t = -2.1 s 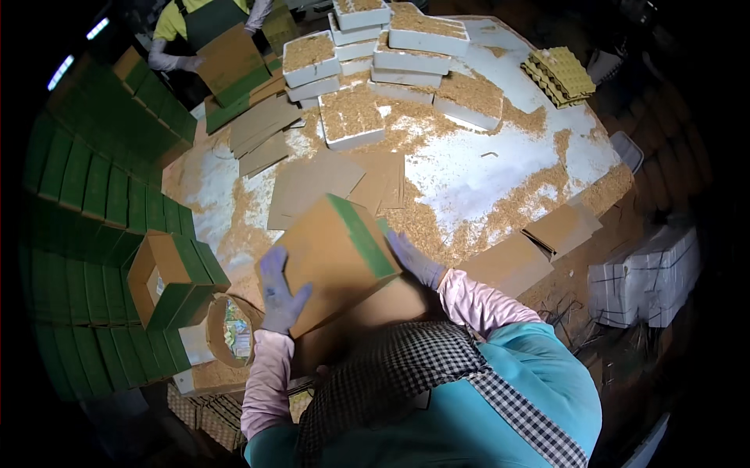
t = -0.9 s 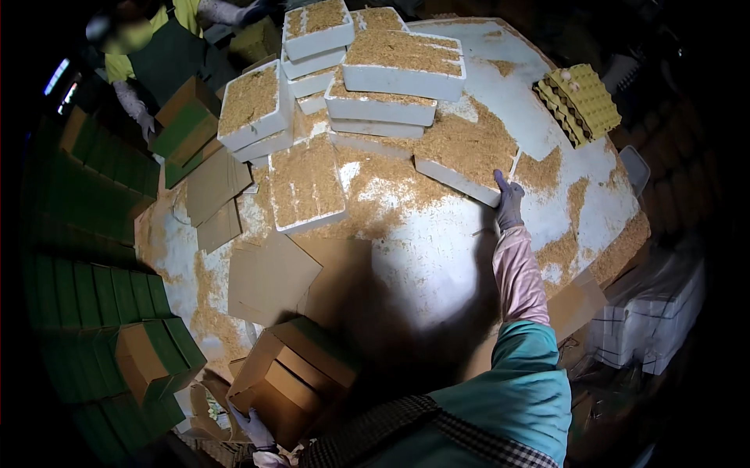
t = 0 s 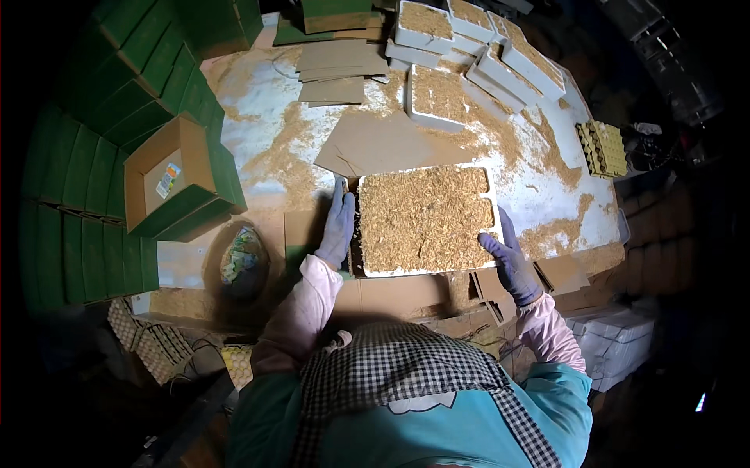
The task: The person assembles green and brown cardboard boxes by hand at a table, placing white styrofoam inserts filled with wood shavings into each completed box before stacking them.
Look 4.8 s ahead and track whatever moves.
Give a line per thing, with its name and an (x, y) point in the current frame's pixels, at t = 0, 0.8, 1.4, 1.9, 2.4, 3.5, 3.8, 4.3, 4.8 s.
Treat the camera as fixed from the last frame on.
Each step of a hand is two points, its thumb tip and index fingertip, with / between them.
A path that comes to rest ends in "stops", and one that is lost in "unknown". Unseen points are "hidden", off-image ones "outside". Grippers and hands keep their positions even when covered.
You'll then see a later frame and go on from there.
green and brown cardboard box: (354, 232) (409, 229) (409, 229) (409, 229) (400, 225) (155, 178) (155, 168) stops
green and brown cardboard box: (307, 240) (307, 240) (307, 240) (307, 240) (307, 240) (307, 240) (307, 240) (369, 259) (396, 233)
white foam tray of shavings: (427, 219) (399, 229) (399, 229) hidden hidden hidden hidden hidden hidden
flat cardboard sheet: (369, 145) (369, 145) (371, 150) (400, 239) (388, 228) (141, 178) (141, 165) stops
left hand: (348, 202)/(341, 178) (245, 272)/(240, 273) (379, 239)/(370, 219) (398, 236)/(403, 203) (361, 240)/(335, 208) (168, 234)/(153, 224) (223, 278)/(213, 264) (303, 309)/(296, 284) (390, 278)/(393, 233)
right hand: (485, 238)/(495, 206) (428, 230)/(437, 218) (412, 150)/(417, 137) (448, 253)/(439, 218) (436, 229)/(435, 205) (175, 158)/(184, 138) (302, 178)/(303, 152) (433, 300)/(459, 257) (403, 198)/(436, 157)

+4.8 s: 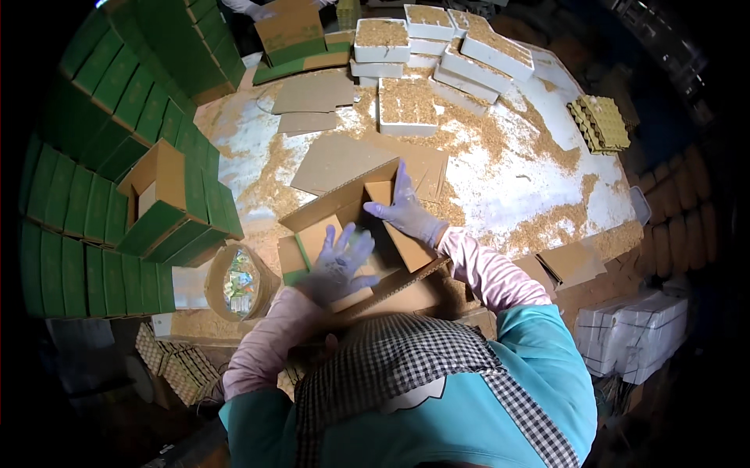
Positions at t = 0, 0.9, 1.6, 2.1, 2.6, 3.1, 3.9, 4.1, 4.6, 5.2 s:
green and brown cardboard box: (363, 240) (339, 227) (353, 266) (357, 257) (336, 252) (378, 248) stops
white foam tray of shavings: (497, 49) (497, 49) (485, 58) (492, 101) (399, 212) (373, 245) (375, 263) (375, 263) (375, 263) hidden
flat cardboard sheet: (340, 164) (340, 164) (340, 164) (340, 164) (340, 164) (340, 164) (347, 172) (347, 167) (361, 231) (366, 236)
left hand: (370, 285)/(368, 241) (296, 250)/(288, 233) (292, 288)/(269, 268) (297, 268)/(277, 245) (300, 230)/(303, 214) (319, 227)/(309, 213) (232, 311)/(230, 302) (226, 317)/(222, 311) (348, 302)/(343, 285) (351, 263)/(354, 249)
right hand: (368, 206)/(400, 162) (391, 236)/(386, 223) (520, 62)/(537, 81) (534, 122)/(534, 117) (462, 223)/(468, 191) (420, 257)/(432, 223) (370, 187)/(373, 142) (371, 164)/(375, 146) (413, 256)/(402, 258) (387, 264)/(386, 256)

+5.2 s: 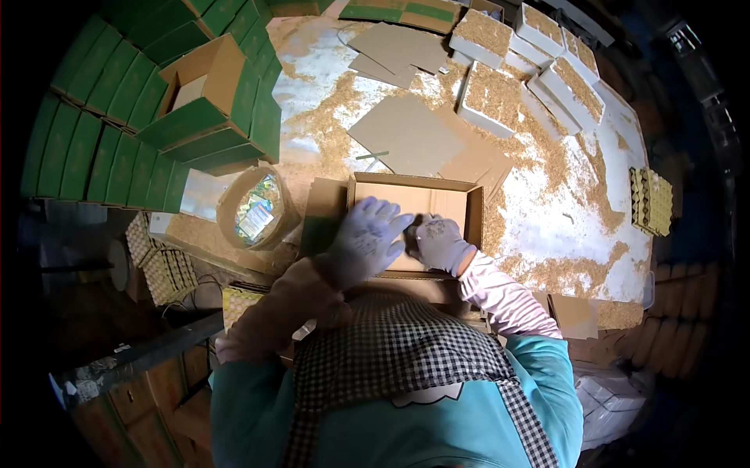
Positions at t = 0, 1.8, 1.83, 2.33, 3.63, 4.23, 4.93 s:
green and brown cardboard box: (325, 216) (378, 238) (378, 238) (409, 227) (403, 212) (387, 224) (387, 228)
left hand: (388, 234)/(397, 221) (323, 269)/(323, 247) (320, 270)/(320, 248) (298, 233)/(298, 205) (370, 223)/(365, 184) (327, 235)/(319, 211) (335, 234)/(322, 208)
right hand: (418, 246)/(419, 237) (428, 295)/(468, 256) (426, 298)/(465, 260) (467, 269)/(487, 236) (468, 230)/(460, 218) (463, 124)/(465, 118) (520, 121)/(513, 129)

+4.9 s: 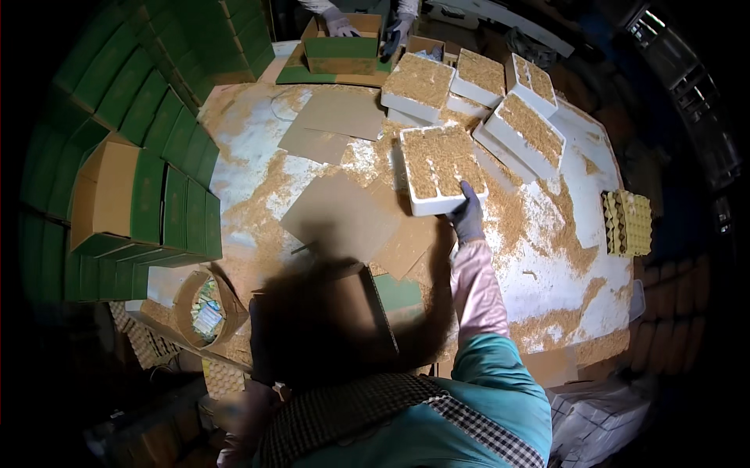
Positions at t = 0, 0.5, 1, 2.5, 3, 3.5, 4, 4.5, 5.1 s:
green and brown cardboard box: (322, 328) (295, 309) (333, 323) (333, 323) (340, 313) (209, 167) (96, 177) stops
green and brown cardboard box: (401, 302) (401, 302) (401, 302) (401, 302) (401, 302) (401, 302) (401, 302) (344, 322) (362, 307)
white foam tray of shavings: (442, 167) (362, 329) (347, 313) hidden hidden hidden hidden hidden hidden
flat cardboard sheet: (337, 219) (337, 219) (337, 219) (339, 306) (328, 309) (314, 126) hidden hidden hidden
left hand: (277, 333)/(262, 309) (287, 301)/(280, 276) (247, 316)/(246, 307) (315, 346)/(317, 330) (320, 321)/(305, 292) (96, 243)/(75, 252) (112, 238)/(95, 236) (306, 366)/(297, 342) (325, 332)/(319, 292)
right hand: (465, 184)/(458, 193) (431, 303)/(434, 293) (389, 311)/(405, 295) (372, 348)/(367, 336) (373, 318)/(395, 281) (307, 191)/(310, 167) (129, 167)/(171, 136) (400, 372)/(428, 331) (410, 276)/(447, 247)

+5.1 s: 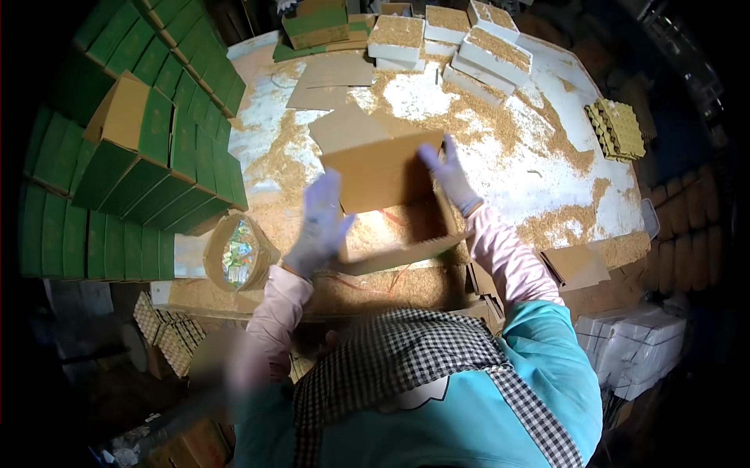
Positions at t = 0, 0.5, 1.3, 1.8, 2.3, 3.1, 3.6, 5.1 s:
green and brown cardboard box: (387, 205) (385, 230) (403, 185) (389, 203) (389, 199) (396, 215) stops
white foam tray of shavings: (495, 55) (495, 55) (495, 55) (494, 58) (476, 123) (395, 211) (371, 201) (371, 201)
flat cardboard sheet: (346, 129) (346, 129) (346, 129) (346, 129) (346, 129) (346, 129) (346, 129) (395, 219)
left hand: (357, 225)/(346, 189) (368, 251)/(367, 221) (323, 210)/(328, 200) (354, 216)/(334, 201) (339, 200)/(336, 195) (363, 190)/(357, 179) (231, 264)/(226, 262) (381, 243)/(378, 225)
right hand: (422, 155)/(449, 138) (472, 214)/(484, 189) (361, 232)/(356, 212) (518, 67)/(506, 74) (518, 150)/(513, 143) (451, 215)/(460, 184) (426, 194)/(430, 176) (427, 240)/(413, 231)

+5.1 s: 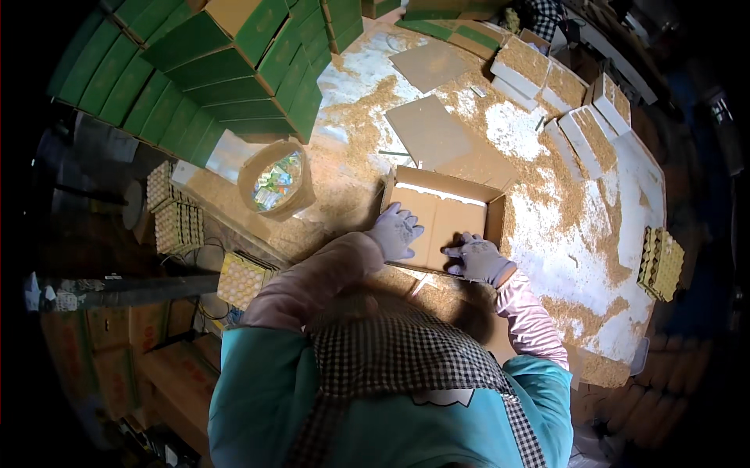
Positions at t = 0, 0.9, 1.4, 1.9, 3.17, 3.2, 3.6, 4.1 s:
green and brown cardboard box: (443, 222) (433, 221) (447, 27) hidden hidden hidden hidden hidden
flat cardboard sheet: (436, 229) (419, 222) (499, 26) hidden hidden hidden hidden hidden
left hand: (413, 245)/(419, 227) (413, 229)/(398, 198) (199, 51)/(164, 56) (181, 47)/(186, 43) (171, 309)/(156, 315) (153, 308)/(139, 317) unknown
right hand: (454, 265)/(446, 250) (461, 234)/(476, 206) (499, 76)/(479, 61) outside (292, 284)/(293, 273) (282, 280)/(282, 272) (247, 230)/(251, 234) (257, 190)/(267, 186)

